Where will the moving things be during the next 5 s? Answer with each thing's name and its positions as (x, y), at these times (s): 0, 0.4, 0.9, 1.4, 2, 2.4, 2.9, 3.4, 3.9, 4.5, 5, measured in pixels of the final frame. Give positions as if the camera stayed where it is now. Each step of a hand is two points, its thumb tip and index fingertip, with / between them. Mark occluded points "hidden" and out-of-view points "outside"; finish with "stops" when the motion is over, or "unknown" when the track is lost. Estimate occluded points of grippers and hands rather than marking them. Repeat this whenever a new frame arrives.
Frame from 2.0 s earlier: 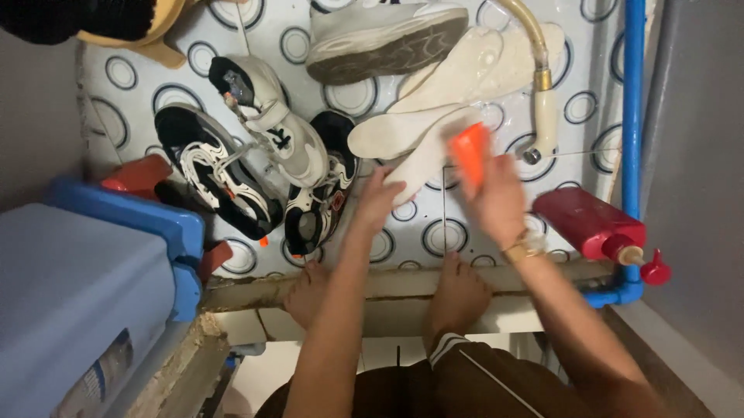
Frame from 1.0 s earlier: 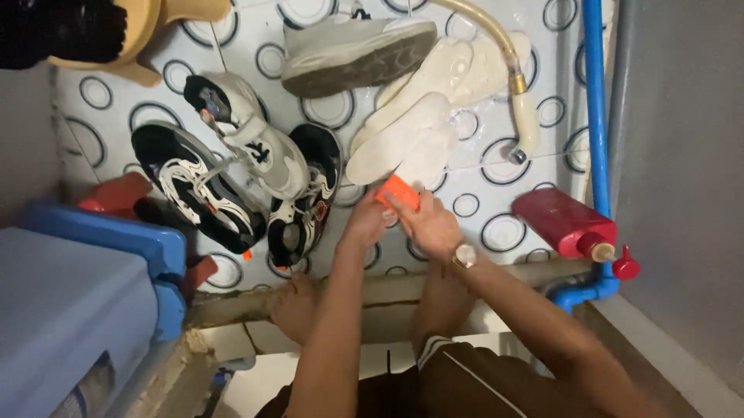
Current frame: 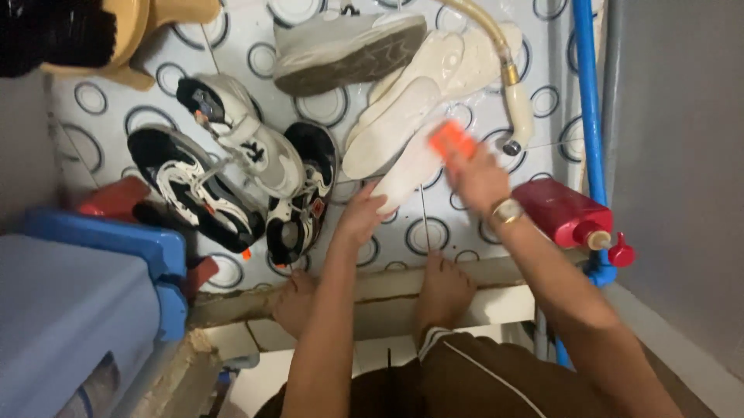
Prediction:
orange scrub brush: (452, 143) (445, 152) (459, 143) (432, 151) (420, 171) (400, 185) (422, 170) (440, 148) (455, 133) (414, 169) (404, 179)
white insole: (414, 166) (410, 168) (410, 169) (408, 174) (419, 188) (420, 175) (414, 187) (419, 175) (419, 170) (422, 156) (424, 170)
left hand: (388, 193)/(383, 178) (392, 194)/(381, 181) (384, 197)/(378, 186) (395, 195)/(384, 184) (399, 206)/(390, 196) (393, 202)/(382, 189) (396, 206)/(392, 199) (402, 200)/(390, 190) (394, 199)/(388, 189) (392, 189)/(380, 181) (395, 198)/(386, 187)
right hand: (441, 150)/(462, 143) (439, 174)/(452, 151) (457, 170)/(453, 132) (428, 174)/(430, 153) (423, 177)/(422, 151) (390, 191)/(403, 184) (420, 194)/(414, 167) (433, 146)/(435, 147) (452, 157)/(449, 126) (458, 154)/(458, 120) (404, 202)/(404, 173)

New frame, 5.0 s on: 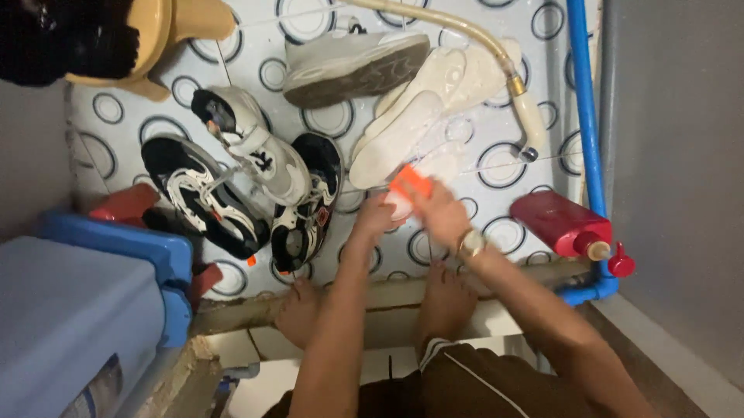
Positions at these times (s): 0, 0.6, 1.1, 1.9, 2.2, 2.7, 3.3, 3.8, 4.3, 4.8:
orange scrub brush: (410, 185) (458, 139) (464, 145) (454, 144) (419, 187) (436, 175) (488, 175) (423, 207) (408, 193) (400, 201)
white insole: (430, 176) (426, 175) (422, 173) (423, 180) (434, 177) (417, 199) (429, 182) (418, 169) (425, 172) (420, 175)
left hand: (401, 204)/(392, 193) (401, 202)/(393, 195) (398, 202)/(384, 197) (402, 208)/(391, 200) (402, 203)/(392, 196) (392, 217)/(390, 206) (405, 173)/(391, 160) (400, 209)/(396, 210) (389, 206)/(394, 205) (392, 209)/(385, 205)
right hand: (409, 207)/(410, 180) (457, 163)/(457, 136) (463, 169)/(458, 135) (452, 169)/(450, 140) (425, 182)/(435, 167) (430, 193)/(420, 163) (473, 190)/(501, 156) (419, 230)/(421, 199) (428, 186)/(435, 157) (405, 216)/(403, 206)

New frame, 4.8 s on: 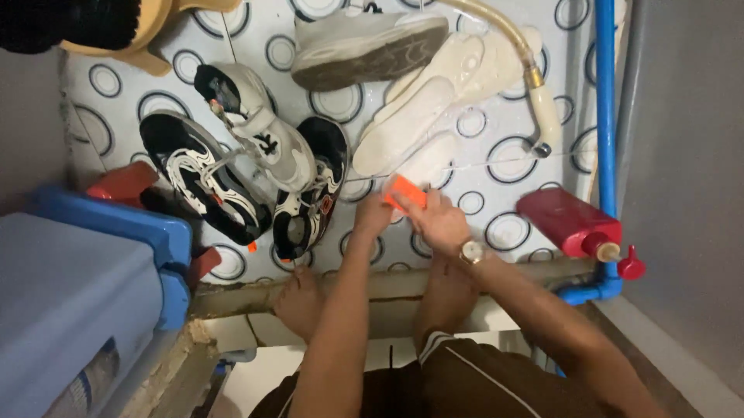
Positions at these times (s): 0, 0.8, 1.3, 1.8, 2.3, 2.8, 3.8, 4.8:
orange scrub brush: (405, 194) (448, 147) (429, 164) (412, 179) (407, 193) (419, 182) (441, 235) (441, 235)
cream hand sprayer with hose: (544, 118) (544, 118) (544, 118) (544, 118) (544, 118) (544, 118) (515, 147) (481, 110)
white insole: (424, 167) (419, 169) (432, 165) (437, 164) (430, 169) (433, 168) (366, 125) (254, 127)
left hand: (395, 201)/(387, 196) (399, 198)/(392, 199) (402, 195)/(395, 195) (400, 198)/(391, 198) (398, 202)/(389, 201) (400, 198)/(392, 200) (312, 117)/(347, 93) (200, 100)/(221, 89)
right hand: (409, 210)/(408, 199) (442, 172)/(444, 138) (426, 192)/(431, 164) (399, 182)/(420, 184) (442, 189)/(459, 157) (424, 203)/(421, 178) (489, 149)/(494, 118) (458, 169)/(434, 158)

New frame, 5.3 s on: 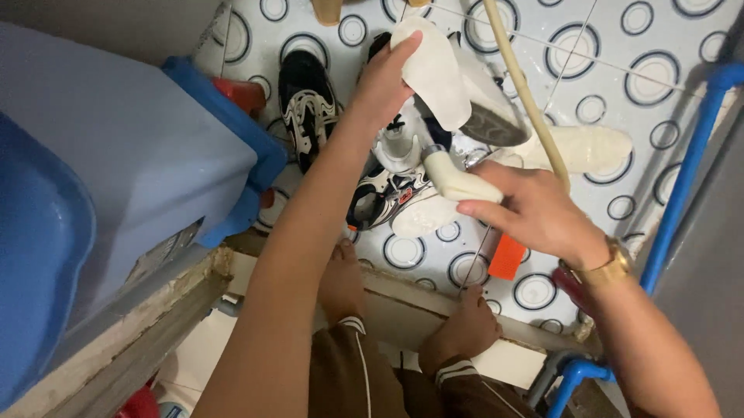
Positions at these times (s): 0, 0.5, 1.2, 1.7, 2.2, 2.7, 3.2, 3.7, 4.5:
cream hand sprayer with hose: (458, 182) (436, 190) (458, 191) (442, 197) (495, 181) (487, 173) (482, 184) (478, 178) (494, 160)
white insole: (434, 72) (433, 80) (410, 60) (435, 74) (472, 44) (451, 47) (455, 36) (453, 42) (449, 15)
left hand: (418, 38)/(427, 35) (402, 42)/(408, 42) (394, 43)/(397, 26) (434, 39)/(421, 38) (482, 70)/(463, 3) (441, 114)/(447, 57) (461, 69)/(453, 65) (417, 57)/(410, 25) (403, 28)/(414, 1)
right hand: (464, 210)/(468, 199) (442, 218)/(455, 199) (460, 216)/(475, 198) (452, 229)/(465, 204) (502, 215)/(510, 201) (491, 194)/(503, 186) (490, 207)/(499, 183) (485, 205)/(502, 191) (496, 180)/(512, 181)

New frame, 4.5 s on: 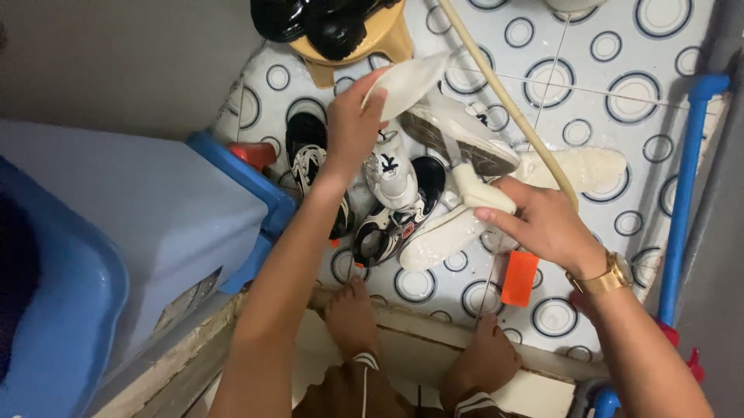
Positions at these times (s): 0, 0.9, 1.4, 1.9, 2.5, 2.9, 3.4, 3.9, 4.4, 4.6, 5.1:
cream hand sprayer with hose: (480, 193) (695, 116) (503, 241) (493, 212) (503, 149) (501, 155) (489, 168) (477, 183) (451, 198) (458, 192) (430, 222)
white insole: (408, 84) outside outside hidden hidden hidden hidden hidden hidden hidden hidden
white insole: (449, 233) (449, 233) (452, 238) (478, 165) (450, 108) (410, 82) (369, 92) (403, 95) (401, 116) stops
left hand: (379, 92)/(387, 69) (456, 127)/(445, 84) (486, 220)/(484, 206) (467, 146)/(482, 125) (425, 88)/(450, 73) (404, 87)/(420, 69) (339, 90)/(346, 66) (379, 114)/(395, 105) (382, 146)/(398, 131) (388, 152)/(400, 140) (414, 99)/(407, 92)
right hand: (480, 212)/(498, 211) (710, 160)/(665, 149) (512, 252)/(519, 242) (501, 233)/(507, 227) (512, 169)/(528, 186) (518, 174)/(545, 198) (500, 187)/(502, 199) (490, 211)/(486, 210) (455, 217)/(464, 216) (463, 205)/(468, 206) (438, 247)/(449, 236)

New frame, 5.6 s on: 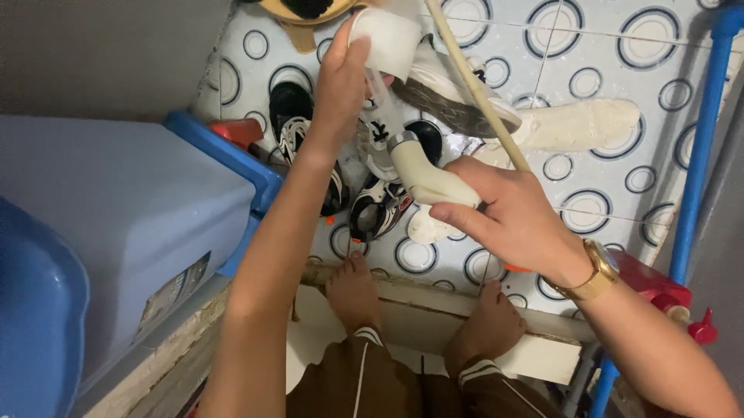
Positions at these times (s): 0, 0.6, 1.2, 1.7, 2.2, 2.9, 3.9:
cream hand sprayer with hose: (428, 180) (431, 183) (468, 186) (584, 127) (512, 210) (501, 203) (446, 185)
white insole: (386, 42) (354, 41) outside hidden hidden hidden hidden
cream insole: (436, 222) (436, 222) (436, 222) (436, 222) (476, 198) (511, 157) (420, 96)
left hand: (362, 41)/(366, 13) (337, 48)/(345, 21) outside outside (479, 178)/(486, 150) (483, 147)/(489, 134) (382, 125)/(379, 107)
right hand: (437, 207)/(441, 192) (437, 208)/(441, 202) (473, 218)/(474, 196) (599, 154)/(579, 141) (519, 223)/(529, 208) (510, 222)/(519, 209) (446, 208)/(464, 203)

